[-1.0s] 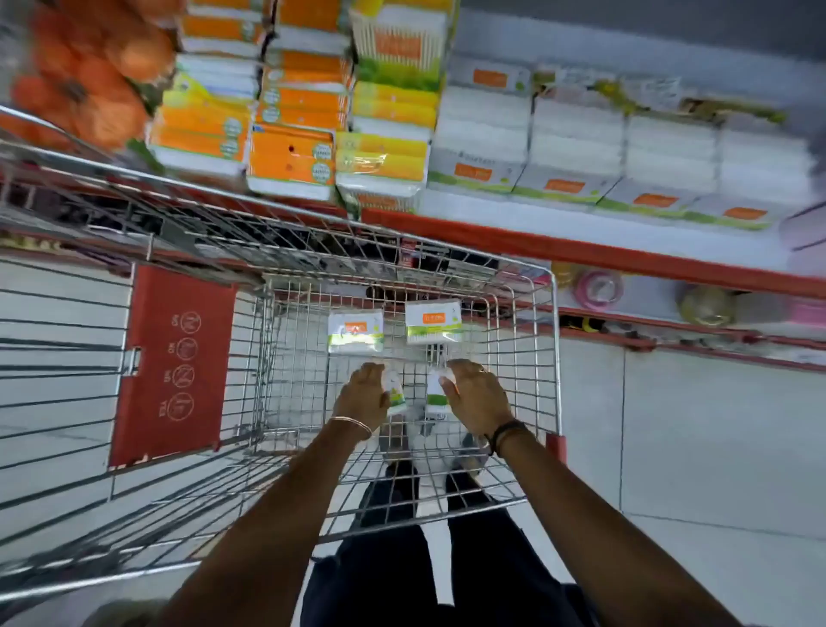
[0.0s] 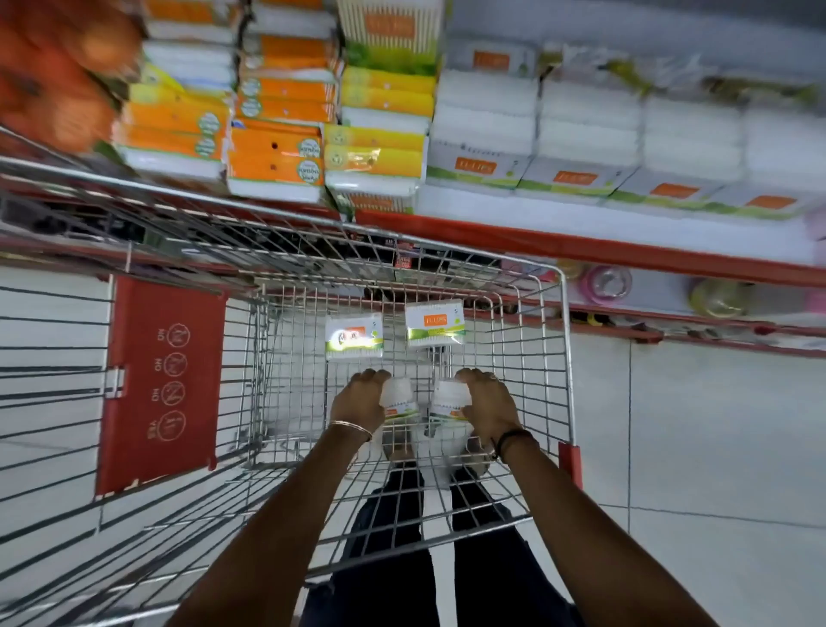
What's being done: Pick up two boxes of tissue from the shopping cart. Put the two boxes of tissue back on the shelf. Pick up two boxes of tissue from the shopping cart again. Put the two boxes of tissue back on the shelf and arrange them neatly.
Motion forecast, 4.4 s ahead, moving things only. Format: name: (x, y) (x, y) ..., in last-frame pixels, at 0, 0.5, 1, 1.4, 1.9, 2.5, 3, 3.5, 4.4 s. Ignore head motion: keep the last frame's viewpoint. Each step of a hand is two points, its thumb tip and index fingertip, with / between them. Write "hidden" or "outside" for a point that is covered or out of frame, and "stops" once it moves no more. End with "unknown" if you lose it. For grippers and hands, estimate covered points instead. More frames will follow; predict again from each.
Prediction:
white tissue box with orange and green label: (394, 398) (425, 322) (509, 190) (497, 188) (486, 183) (477, 183) stops
white tissue box with orange and green label: (453, 399) (516, 333) (605, 192) (566, 196) (579, 191) stops
white tissue box with orange and green label: (354, 335) (354, 335) (354, 335) (356, 334) (359, 333) (362, 331) (367, 343) (389, 344) (689, 233)
white tissue box with orange and green label: (435, 323) (435, 323) (435, 323) (435, 323) (435, 323) (429, 321) (426, 331) (445, 340) (803, 234)
left hand: (376, 407)/(387, 373) (404, 343)/(416, 293) (470, 221)/(516, 148) (460, 207)/(500, 150) (456, 222)/(474, 192) (356, 345)/(356, 316) (358, 363)/(352, 320) (372, 354)/(381, 320) (681, 253)/(703, 172)
right hand: (466, 411)/(456, 376) (529, 354)/(526, 304) (646, 219)/(644, 148) (619, 214)/(591, 157) (578, 227)/(570, 192) (431, 331)/(433, 298) (441, 329)/(432, 296) (463, 349)/(451, 310) outside

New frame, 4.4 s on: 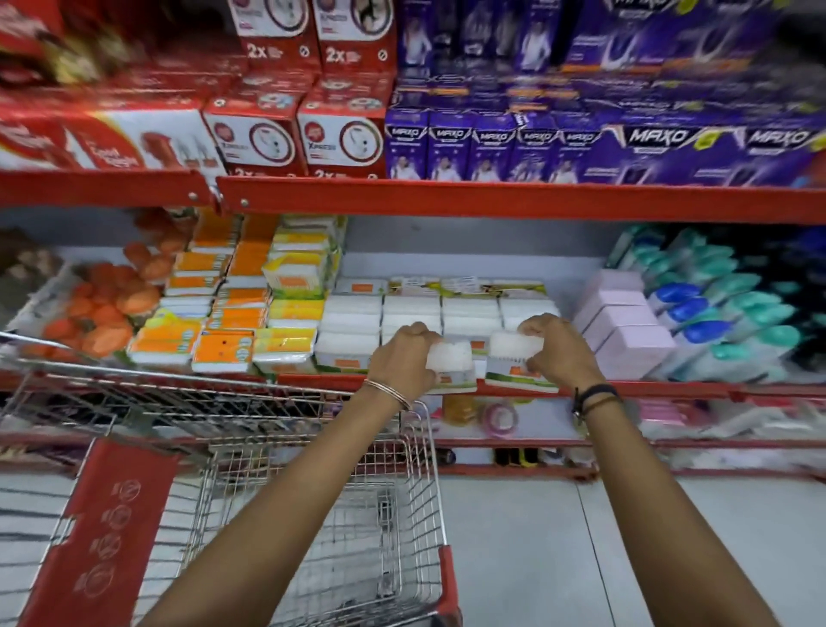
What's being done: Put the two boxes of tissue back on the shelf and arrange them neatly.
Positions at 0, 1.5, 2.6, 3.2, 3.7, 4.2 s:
white tissue box with orange and green label: (447, 365) (481, 348) (471, 346) stops
white tissue box with orange and green label: (519, 359) (540, 353) stops
left hand: (436, 375)/(438, 334) (461, 364)/(466, 373) (332, 357)/(349, 362) (364, 332)/(354, 303) (361, 331)/(352, 303) (444, 342)/(440, 308)
right hand: (527, 372)/(522, 332) (552, 358)/(530, 379) (414, 343)/(405, 356) (410, 327)/(429, 300) (408, 329)/(421, 301) (501, 330)/(514, 308)

